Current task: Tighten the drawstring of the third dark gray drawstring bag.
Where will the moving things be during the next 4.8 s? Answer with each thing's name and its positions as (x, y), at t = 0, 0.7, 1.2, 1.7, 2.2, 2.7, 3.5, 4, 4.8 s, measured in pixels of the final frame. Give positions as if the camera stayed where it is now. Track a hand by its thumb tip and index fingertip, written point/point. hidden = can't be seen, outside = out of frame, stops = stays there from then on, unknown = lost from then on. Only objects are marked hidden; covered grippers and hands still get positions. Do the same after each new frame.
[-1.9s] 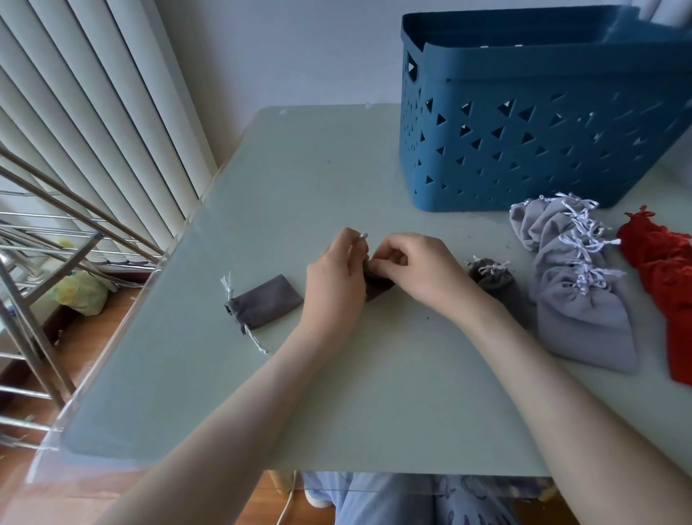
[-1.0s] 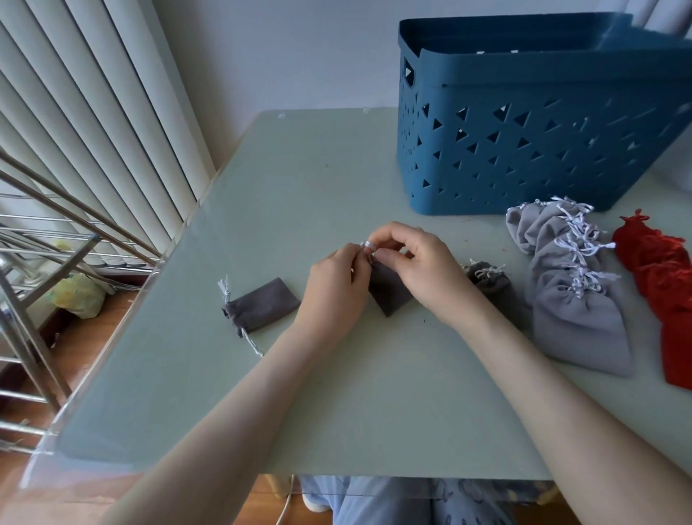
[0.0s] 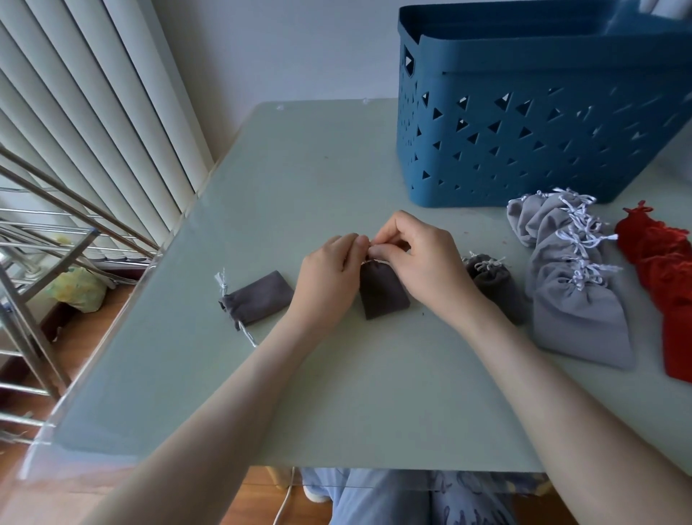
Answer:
small dark gray drawstring bag: (383, 289) (376, 288) (377, 282) (393, 280) (379, 290) (386, 287) (370, 277) (377, 276) (372, 262)
left hand: (358, 236)/(363, 263) (363, 238)/(371, 247) (366, 233)/(377, 237) (374, 238)/(387, 240) (370, 251)/(376, 251) (366, 246)/(365, 253) (356, 237)/(352, 243) (354, 236)/(355, 241) (351, 228)/(344, 244)
right hand: (371, 249)/(375, 248) (366, 247)/(367, 250) (369, 246)/(365, 249) (385, 246)/(369, 252) (371, 252)/(368, 259) (373, 245)/(371, 255) (367, 241)/(358, 242) (372, 235)/(367, 239) (383, 230)/(381, 235)

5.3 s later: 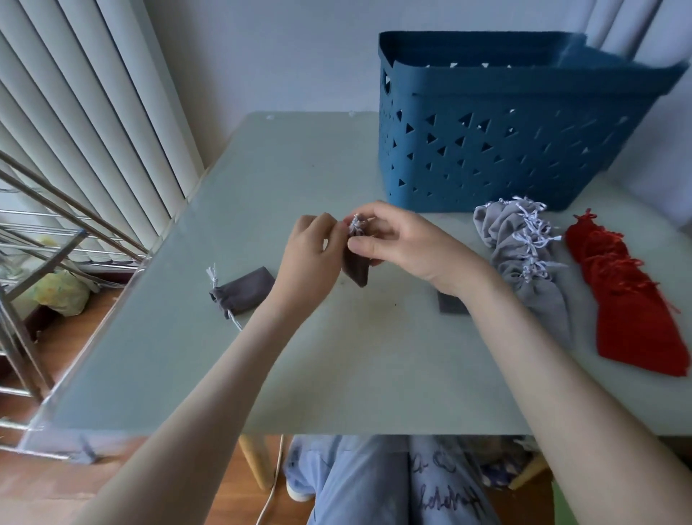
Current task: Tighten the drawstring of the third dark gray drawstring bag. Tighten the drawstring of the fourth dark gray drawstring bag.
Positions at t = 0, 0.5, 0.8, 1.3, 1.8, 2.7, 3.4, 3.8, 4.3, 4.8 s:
small dark gray drawstring bag: (356, 261) (464, 301) (460, 287) (473, 289) stops
small dark gray drawstring bag: (243, 291) (243, 291) (262, 284) (330, 303) (347, 253) (359, 264) (355, 287) (354, 308) (373, 307) (369, 296)
left hand: (342, 221)/(338, 246) (356, 275)/(361, 224) (269, 281)/(240, 263) (345, 273)/(342, 297) (327, 231)/(328, 243) (327, 223)/(321, 251) (339, 238)/(339, 232) (354, 249)/(369, 269) (357, 246)/(379, 273) (347, 246)/(359, 259)
right hand: (345, 242)/(342, 225) (455, 290)/(449, 252) (465, 283)/(471, 240) (338, 294)/(337, 279) (358, 241)/(356, 241) (352, 243)/(344, 236) (370, 225)/(368, 230) (344, 242)/(341, 244) (348, 240)/(341, 247) (355, 241)/(357, 246)

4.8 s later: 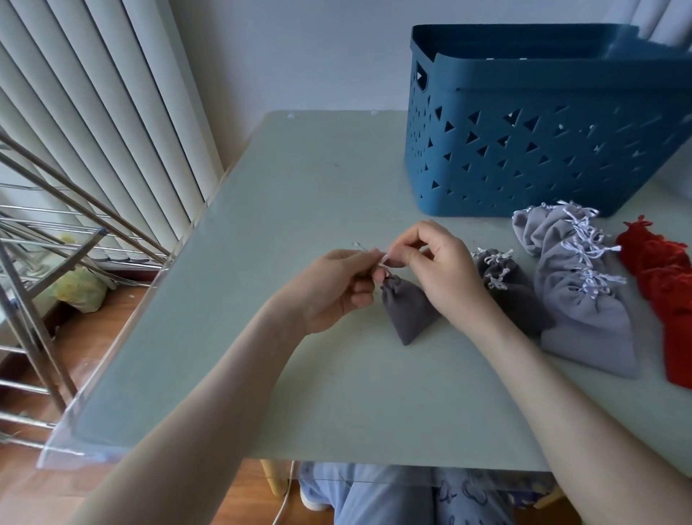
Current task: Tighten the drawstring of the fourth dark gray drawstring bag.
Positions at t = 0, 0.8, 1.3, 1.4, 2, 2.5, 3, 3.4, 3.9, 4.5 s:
small dark gray drawstring bag: (408, 308) (391, 305) (389, 310) (387, 311) (380, 285) (390, 311) (373, 298) (400, 298) (402, 294) (390, 292)
left hand: (382, 253)/(396, 267) (378, 249)/(386, 264) (373, 265)/(371, 262) (374, 264)/(370, 261) (349, 237)/(345, 249) (379, 244)/(380, 253) (379, 246)/(379, 258) (385, 253)/(388, 269) (388, 254)/(386, 264) (383, 252)/(395, 258)
right hand: (391, 247)/(393, 253) (387, 264)/(390, 249) (390, 255)/(374, 247) (387, 257)/(366, 256) (406, 260)/(400, 264) (375, 263)/(371, 269) (381, 256)/(385, 254) (386, 252)/(390, 252) (392, 238)/(379, 234) (390, 254)/(386, 268)

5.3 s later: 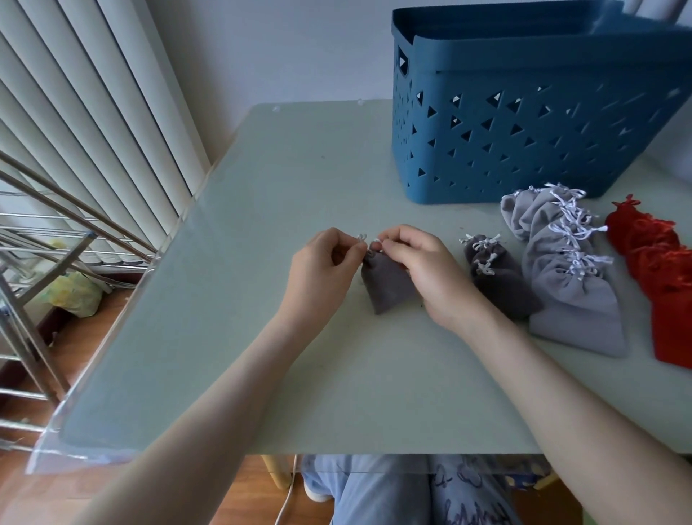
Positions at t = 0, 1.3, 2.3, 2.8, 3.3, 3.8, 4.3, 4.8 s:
small dark gray drawstring bag: (387, 283) (386, 280) (390, 286) (382, 292) (371, 300) (373, 299) (379, 301) (372, 293)
left hand: (359, 243)/(359, 256) (359, 242)/(364, 262) (365, 242)/(374, 243) (362, 243)/(370, 240) (364, 261)/(366, 268) (362, 262)/(363, 266) (366, 265)/(369, 272) (357, 261)/(355, 263)
right hand: (381, 242)/(374, 247) (372, 247)/(370, 240) (374, 249)/(364, 254) (372, 252)/(365, 258) (372, 262)/(370, 266) (369, 262)/(364, 264) (373, 266)/(370, 267) (371, 256)/(368, 258)

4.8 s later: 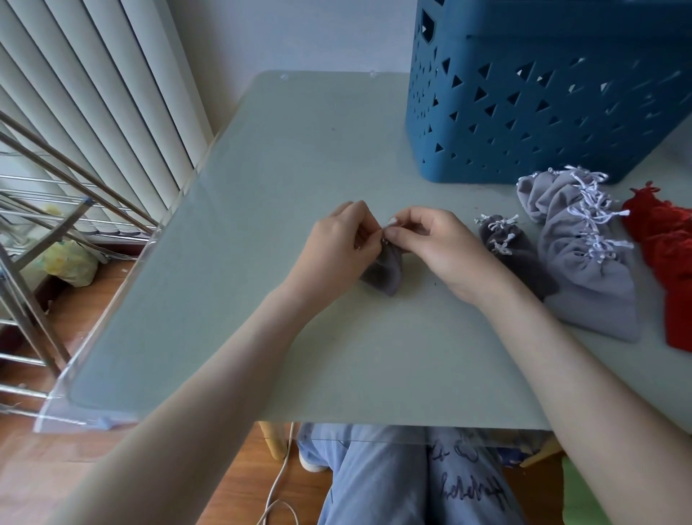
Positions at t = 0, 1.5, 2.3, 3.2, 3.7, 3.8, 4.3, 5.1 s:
small dark gray drawstring bag: (385, 268) (392, 269) (408, 266) (406, 267) (398, 268) (399, 268) (404, 270) (387, 274)

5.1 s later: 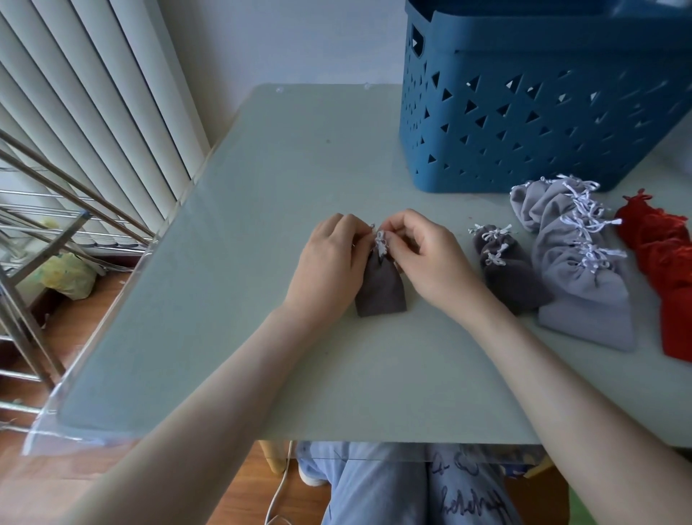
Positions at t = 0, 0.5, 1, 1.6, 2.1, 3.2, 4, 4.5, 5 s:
small dark gray drawstring bag: (381, 286) (394, 286) (399, 265) (397, 266) (386, 278) (397, 292) (404, 287) (379, 276) (378, 269)
left hand: (364, 235)/(361, 240) (371, 232)/(362, 241) (359, 236)/(387, 211) (362, 226)/(354, 239) (369, 222)/(369, 242) (369, 227)/(370, 231) (391, 247)/(381, 258) (377, 228)/(384, 236) (359, 220)/(364, 231)
right hand: (383, 233)/(378, 236) (371, 228)/(370, 227) (393, 223)/(377, 212) (412, 238)/(402, 242) (374, 240)/(373, 245) (374, 240)/(369, 225) (379, 227)/(382, 234) (379, 227)/(361, 232) (369, 245)/(369, 238)

